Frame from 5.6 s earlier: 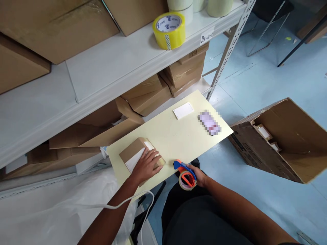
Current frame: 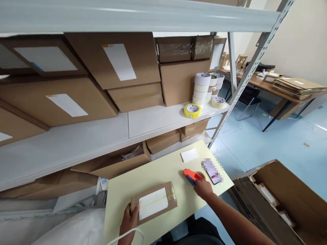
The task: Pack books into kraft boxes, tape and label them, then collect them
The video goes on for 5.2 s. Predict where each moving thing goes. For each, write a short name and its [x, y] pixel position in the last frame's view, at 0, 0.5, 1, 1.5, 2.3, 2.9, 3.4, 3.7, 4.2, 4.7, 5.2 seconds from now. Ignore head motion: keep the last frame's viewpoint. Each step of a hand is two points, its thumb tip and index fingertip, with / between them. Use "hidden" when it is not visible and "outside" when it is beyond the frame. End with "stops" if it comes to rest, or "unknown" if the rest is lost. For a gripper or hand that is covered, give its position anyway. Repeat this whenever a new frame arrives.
orange and blue tape dispenser: [194, 177] [169, 120] [163, 114] stops
left hand: [135, 204]/[132, 202] [154, 200]/[151, 189] [180, 193]/[181, 183] [184, 160]/[187, 156] [185, 152]/[187, 153] [191, 157]/[188, 150] [192, 167]/[192, 160] [193, 162]/[195, 159] [187, 155]/[186, 157] [172, 162]/[173, 165] [169, 166]/[169, 170]
right hand: [196, 186]/[194, 183] [177, 129]/[176, 129] [172, 125]/[169, 124] [200, 170]/[192, 163] [194, 163]/[190, 160] [193, 161]/[190, 158] [192, 149]/[188, 147] [200, 150]/[197, 147] [197, 157]/[196, 154] [185, 159]/[182, 156] [183, 157]/[181, 152]

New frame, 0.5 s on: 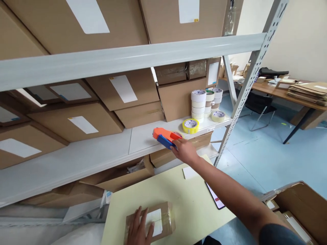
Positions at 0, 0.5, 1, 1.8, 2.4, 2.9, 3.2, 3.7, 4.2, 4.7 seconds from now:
orange and blue tape dispenser: [167, 137] [162, 130] stops
left hand: [149, 222]/[148, 209] [178, 218]/[179, 206] [186, 177]/[189, 173] [187, 169]/[189, 170] [194, 174]/[191, 166] [194, 186]/[194, 178] [195, 180]/[198, 176] [189, 172]/[188, 175] [173, 179]/[173, 183] [170, 184]/[170, 188]
right hand: [173, 148]/[173, 146] [170, 142]/[167, 141] [202, 190]/[194, 181] [196, 181]/[192, 178] [196, 179]/[193, 175] [195, 165]/[191, 163] [203, 167]/[200, 163] [200, 175]/[200, 171] [187, 176]/[184, 172] [185, 174]/[183, 168]

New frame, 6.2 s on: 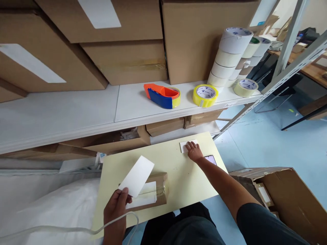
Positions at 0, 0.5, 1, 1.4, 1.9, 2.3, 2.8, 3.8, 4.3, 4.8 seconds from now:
white adhesive label: [136, 177] [134, 195] outside outside outside outside outside outside outside outside
left hand: [127, 187]/[125, 196] [125, 207]/[126, 212] outside outside outside outside outside outside outside outside
right hand: [190, 151]/[186, 145] [150, 202]/[148, 188] outside outside outside outside outside outside outside outside

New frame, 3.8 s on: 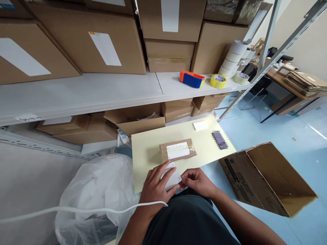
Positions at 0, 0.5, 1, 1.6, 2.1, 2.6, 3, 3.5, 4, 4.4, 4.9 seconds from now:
white adhesive label: [171, 176] [170, 176] [170, 183] [130, 172] [129, 169] [128, 166] [173, 167] [181, 153] [177, 150] stops
label backing paper: hidden hidden hidden [177, 157] [151, 111] hidden hidden hidden hidden hidden hidden
left hand: [174, 181]/[175, 169] [175, 183]/[174, 176] [167, 182]/[171, 182] [118, 178]/[115, 184] unknown
right hand: [180, 179]/[181, 183] [179, 180]/[180, 184] [173, 183]/[174, 187] [188, 148]/[190, 154] [147, 109]/[149, 108] [149, 131]/[146, 133] [180, 160]/[180, 163] [191, 145]/[190, 147] [185, 145]/[184, 143] [185, 146]/[183, 144] [185, 151]/[182, 142]

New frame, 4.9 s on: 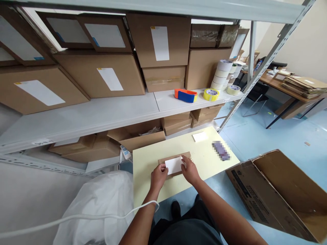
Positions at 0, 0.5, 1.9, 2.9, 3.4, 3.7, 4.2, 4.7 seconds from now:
small kraft box with white label: [175, 165] [175, 165] [175, 165] [172, 162] [179, 168] [221, 164] [287, 196] [290, 187]
white adhesive label: [174, 165] [175, 165] [174, 163] [173, 162] [179, 168] [220, 166] [285, 198] [288, 190]
left hand: [166, 169]/[167, 167] [166, 168]/[167, 167] [167, 175]/[167, 160] [173, 163]/[161, 156] [180, 166]/[166, 165] unknown
right hand: [184, 165]/[181, 155] [177, 175]/[174, 165] [182, 172]/[180, 158] [180, 174]/[180, 157] [192, 172]/[198, 158] [235, 174]/[238, 161] [310, 214]/[316, 213] [316, 205]/[322, 205]

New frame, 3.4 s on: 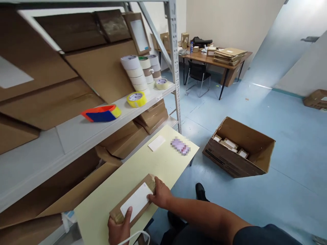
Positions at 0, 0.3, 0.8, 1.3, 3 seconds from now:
small kraft box with white label: [135, 202] [173, 174] [237, 162] [237, 153] [234, 135]
white adhesive label: [135, 202] [172, 176] [236, 165] [235, 157] [235, 134]
right hand: [149, 198]/[155, 176] [187, 177]/[190, 158] [251, 170]/[255, 164] [253, 160]/[257, 156] unknown

